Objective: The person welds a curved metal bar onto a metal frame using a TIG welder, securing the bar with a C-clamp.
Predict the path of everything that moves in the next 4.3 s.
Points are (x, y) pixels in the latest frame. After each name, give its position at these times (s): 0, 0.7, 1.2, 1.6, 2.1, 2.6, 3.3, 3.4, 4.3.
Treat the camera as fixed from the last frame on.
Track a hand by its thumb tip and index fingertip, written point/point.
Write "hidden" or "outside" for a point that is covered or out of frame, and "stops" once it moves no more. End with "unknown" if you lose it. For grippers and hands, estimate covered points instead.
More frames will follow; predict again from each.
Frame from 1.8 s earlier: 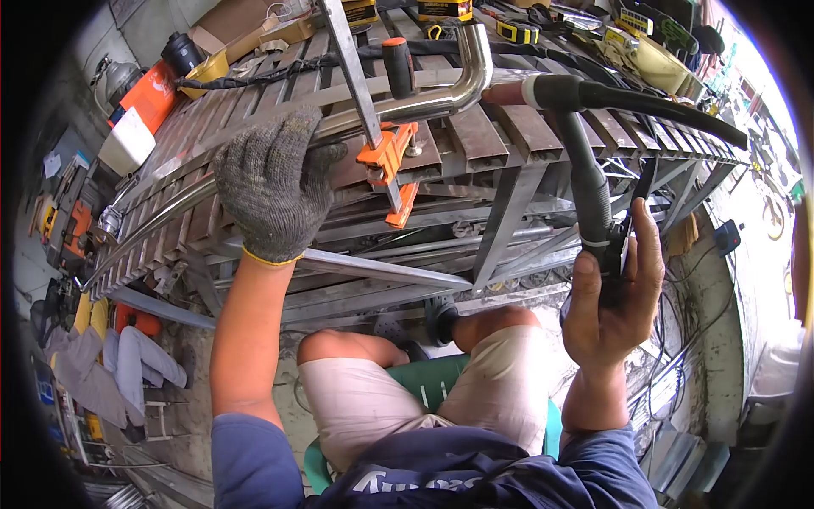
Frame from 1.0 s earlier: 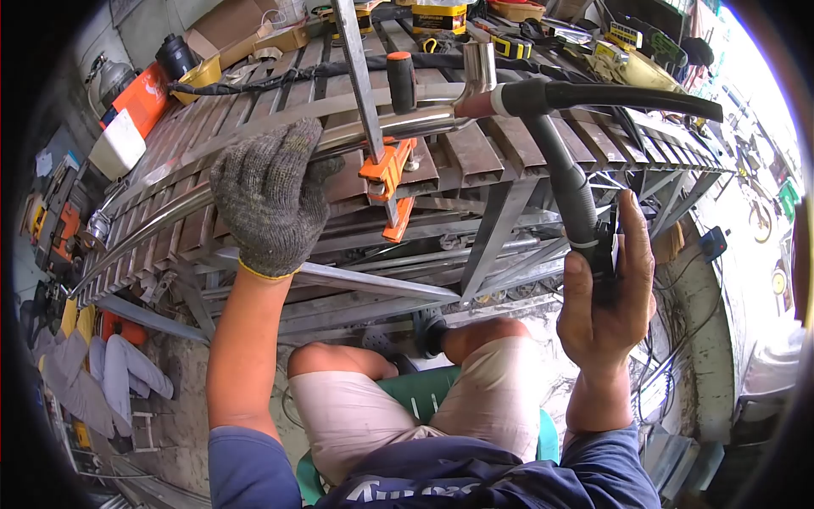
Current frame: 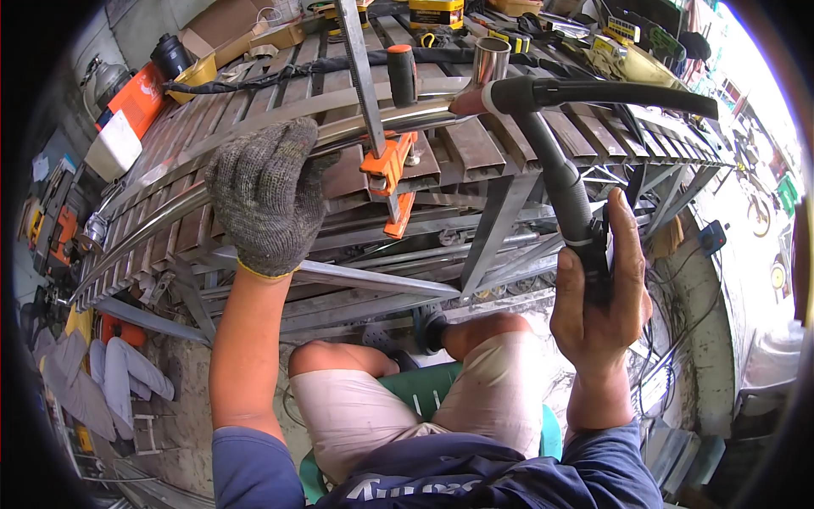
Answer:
right hand: (572, 250)/(615, 199) (572, 251)/(614, 194) (572, 252)/(614, 197) (578, 246)/(629, 190) (576, 246)/(628, 185) (572, 245)/(617, 190) (567, 245)/(608, 189) (565, 251)/(600, 193) (565, 247)/(607, 193)

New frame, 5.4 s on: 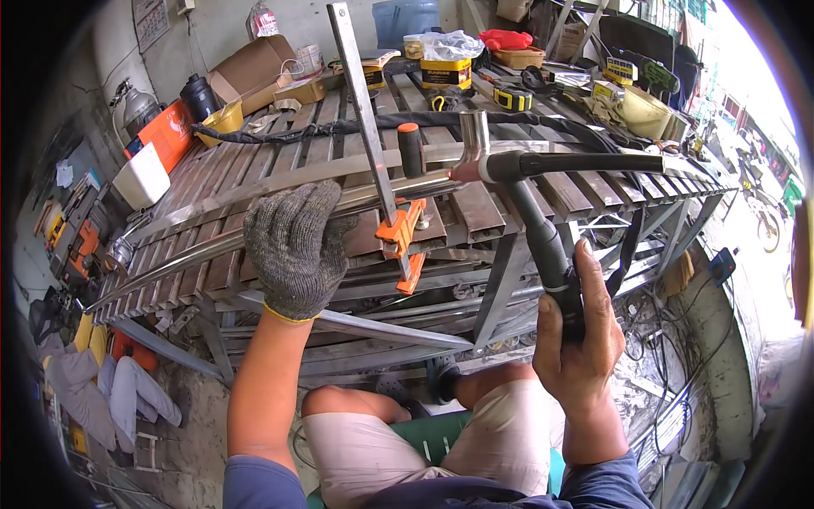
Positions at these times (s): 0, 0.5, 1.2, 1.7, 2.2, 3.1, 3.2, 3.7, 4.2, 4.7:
black TIG welding torch: (539, 232) (540, 232) (540, 233) (541, 234) (540, 235) (546, 239) (565, 239) (542, 241) stops
right hand: (551, 300)/(584, 248) (553, 299)/(587, 247) (551, 301)/(582, 249) (551, 303)/(582, 251) (551, 303)/(584, 252) (555, 304)/(601, 255) (564, 309)/(612, 262) (554, 303)/(589, 255) (550, 304)/(581, 255) (550, 306)/(581, 256)

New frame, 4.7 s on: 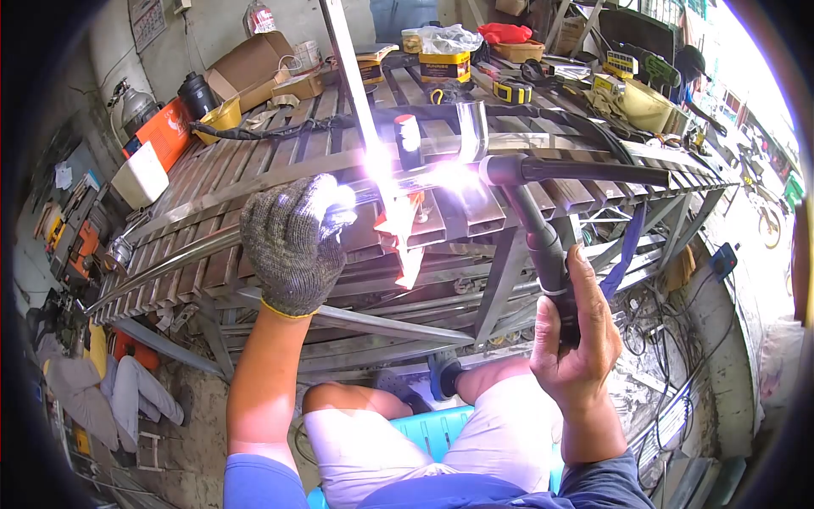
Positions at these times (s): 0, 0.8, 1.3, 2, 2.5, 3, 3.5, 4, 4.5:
black TIG welding torch: (541, 235) (539, 236) (539, 239) (538, 239) (536, 242) (536, 243) (593, 235) (561, 221) (548, 218)
left hand: (332, 219)/(329, 179) (336, 212)/(326, 183) (334, 215)/(327, 183) (329, 222)/(328, 181) (332, 218)/(328, 181) (335, 209)/(325, 183) (343, 215)/(331, 180) stops
right hand: (551, 300)/(583, 249) (552, 301)/(586, 252) (551, 301)/(585, 253) (548, 304)/(580, 256) (547, 302)/(583, 255) (547, 306)/(578, 257) (586, 309)/(650, 270) (575, 294)/(615, 234) (562, 288)/(598, 226)

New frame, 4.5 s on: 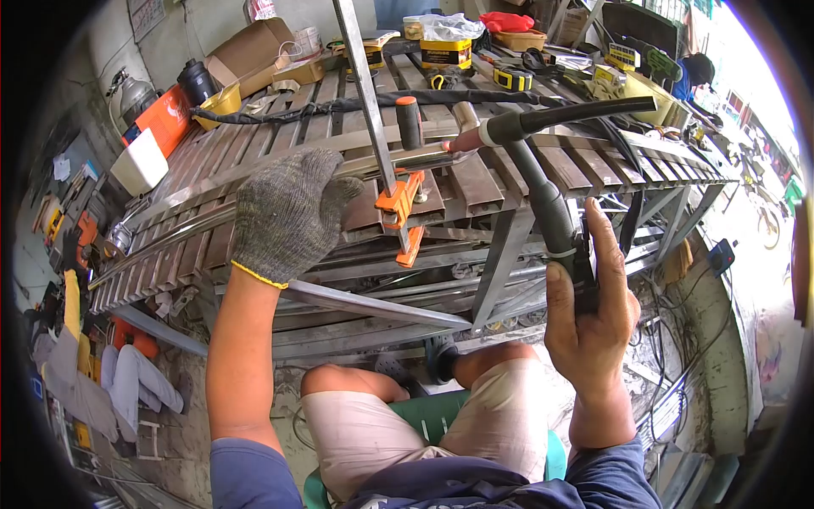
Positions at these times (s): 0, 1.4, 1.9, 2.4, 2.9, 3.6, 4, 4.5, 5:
black TIG welding torch: (546, 197) (543, 197) (541, 200) (540, 201) (540, 202) (540, 204) (540, 205) (540, 206) (569, 209)
stainless steel tube with curved end: (352, 168) (353, 168) (352, 167) (352, 167) (352, 167) (352, 168) (352, 168) (352, 168) (333, 175)
left hand: (347, 189)/(334, 158) (349, 185)/(331, 162) (352, 180)/(332, 162) (353, 179)/(332, 159) (349, 185)/(332, 161) (352, 184)/(332, 160) (351, 183)/(330, 162) (350, 183)/(328, 161) (368, 213)/(350, 203)
right hand: (558, 266)/(594, 206) (558, 269)/(594, 209) (554, 272)/(584, 213) (555, 275)/(586, 214) (555, 276)/(585, 216) (556, 275)/(589, 217) (555, 278)/(587, 220) (554, 278)/(594, 216) (576, 282)/(634, 230)

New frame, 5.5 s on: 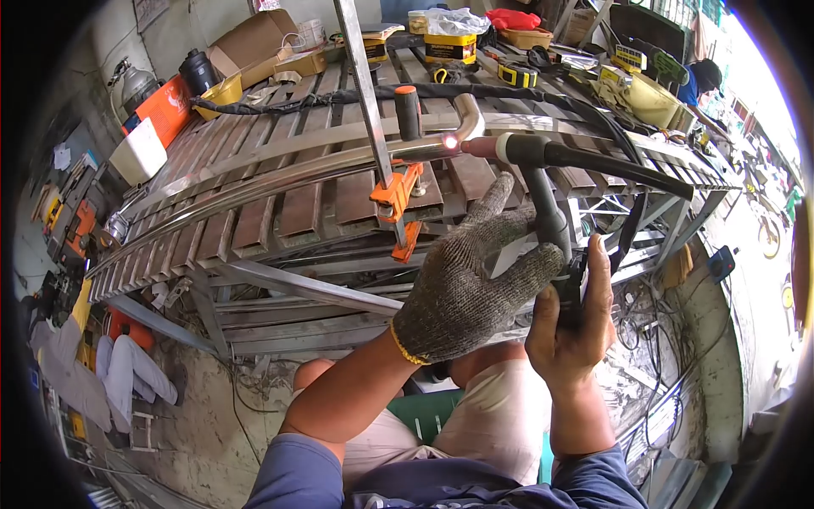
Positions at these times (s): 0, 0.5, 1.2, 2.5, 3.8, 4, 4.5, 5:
black TIG welding torch: (548, 214) (540, 211) (538, 212) (536, 217) (536, 221) stops
left hand: (550, 267)/(546, 228) (541, 277)/(557, 241) (538, 273)/(547, 237) (538, 265)/(538, 228) (536, 267)/(535, 229) (539, 267)/(539, 230) stops
right hand: (551, 284)/(597, 242) (548, 281)/(589, 236) (546, 278)/(585, 232) (543, 285)/(580, 240) (544, 283)/(583, 239) (543, 283)/(584, 240) stops

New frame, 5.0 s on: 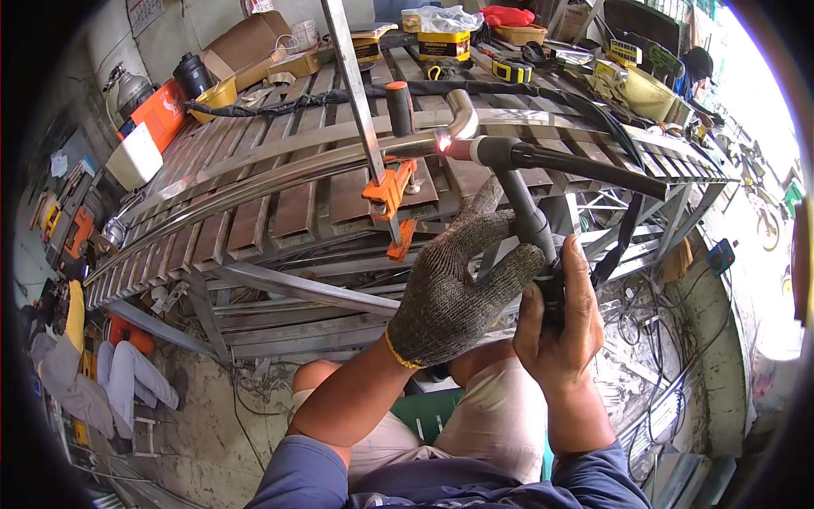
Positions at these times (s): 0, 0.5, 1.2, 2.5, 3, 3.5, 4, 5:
black TIG welding torch: (529, 218) (598, 210) (622, 194) (567, 187) (546, 164) stops
left hand: (535, 269)/(533, 230) (534, 304)/(531, 252) (319, 191)/(302, 161) (578, 288)/(566, 238) (566, 234)/(563, 193) (555, 240)/(555, 191) (563, 232)/(560, 190) (562, 230)/(557, 191)
right hand: (538, 280)/(578, 238) (587, 273)/(659, 244) (632, 255)/(682, 209) (591, 270)/(625, 201) (580, 250)/(606, 175) (577, 248)/(600, 174) (576, 247)/(594, 174) (572, 252)/(590, 181)

